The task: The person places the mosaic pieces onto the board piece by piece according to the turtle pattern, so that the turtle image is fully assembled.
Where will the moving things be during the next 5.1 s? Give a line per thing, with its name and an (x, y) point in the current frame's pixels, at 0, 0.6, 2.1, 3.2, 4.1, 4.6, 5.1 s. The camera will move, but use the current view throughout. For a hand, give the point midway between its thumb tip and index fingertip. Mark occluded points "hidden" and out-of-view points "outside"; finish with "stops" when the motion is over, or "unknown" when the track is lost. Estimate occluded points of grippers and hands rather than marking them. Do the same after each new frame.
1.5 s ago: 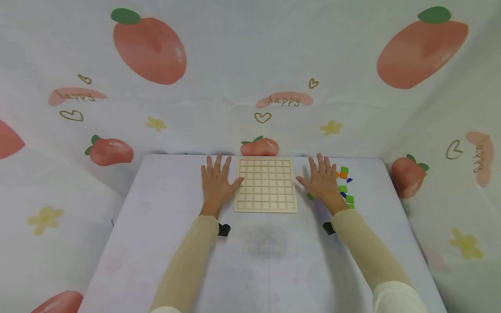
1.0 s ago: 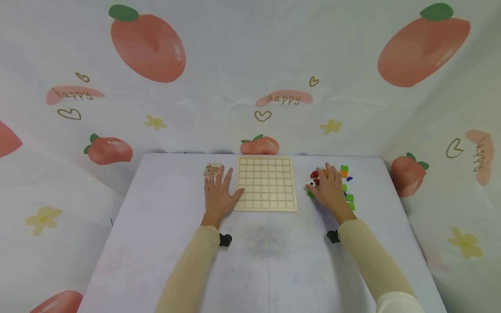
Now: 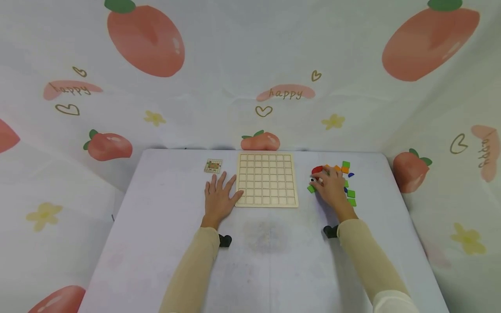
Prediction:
white eye tile: (313, 180) (313, 178) (302, 172) (275, 165) (251, 163) (244, 162) (243, 163)
right hand: (311, 180) (310, 182) (299, 174) (271, 167) (248, 165) (240, 164) (242, 164)

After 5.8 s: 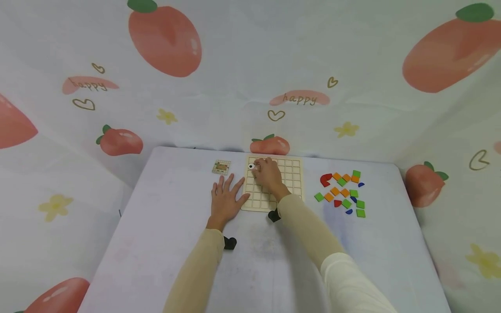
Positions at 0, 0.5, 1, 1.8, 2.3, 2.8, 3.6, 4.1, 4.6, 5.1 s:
red quarter-circle tile: (325, 183) (325, 183) (325, 183) hidden hidden hidden (312, 181) (304, 178) (286, 172) (266, 166)

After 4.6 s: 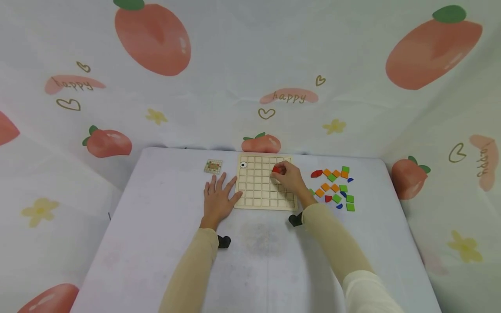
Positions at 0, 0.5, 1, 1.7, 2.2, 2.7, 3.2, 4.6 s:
red quarter-circle tile: (277, 170) (258, 164) (252, 164) stops
right hand: (271, 171) (253, 165) (247, 165) (247, 165) (249, 167) (260, 169) (279, 175) (310, 193)

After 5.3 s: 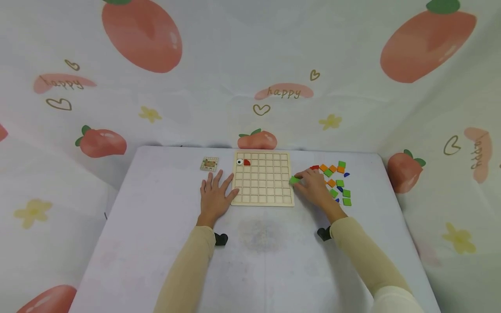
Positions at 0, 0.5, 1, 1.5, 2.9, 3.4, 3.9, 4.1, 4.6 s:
green square tile: (294, 181) (270, 176) (252, 176) (247, 175) stops
right hand: (293, 181) (268, 177) (249, 177) (244, 176) (250, 173) (269, 171) (293, 168) (301, 167) (311, 172)

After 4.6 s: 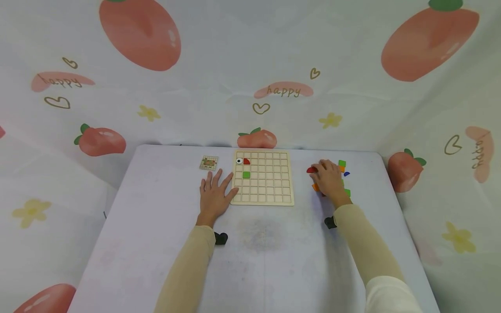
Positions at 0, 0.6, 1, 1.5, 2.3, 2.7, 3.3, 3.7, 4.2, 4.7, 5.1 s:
red quarter-circle tile: (310, 170) (305, 171) (300, 171) (290, 169) (264, 176) (248, 180) stops
right hand: (311, 171) (306, 173) (299, 173) (288, 166) (260, 177) (244, 183) (243, 183) (244, 182) (247, 179) (264, 177) (284, 176)

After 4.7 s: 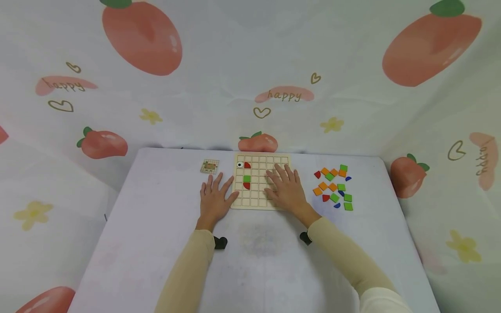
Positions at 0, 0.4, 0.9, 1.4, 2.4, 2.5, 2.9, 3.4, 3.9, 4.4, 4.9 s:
orange square tile: (317, 191) (317, 191) (317, 191) (317, 191) (303, 183) (298, 181) (278, 176) (258, 175) (255, 177) stops
right hand: (265, 181) (285, 180) (309, 185) (316, 192) (299, 183) (295, 182) (274, 179) (253, 180) (250, 180) (251, 178) (261, 177)

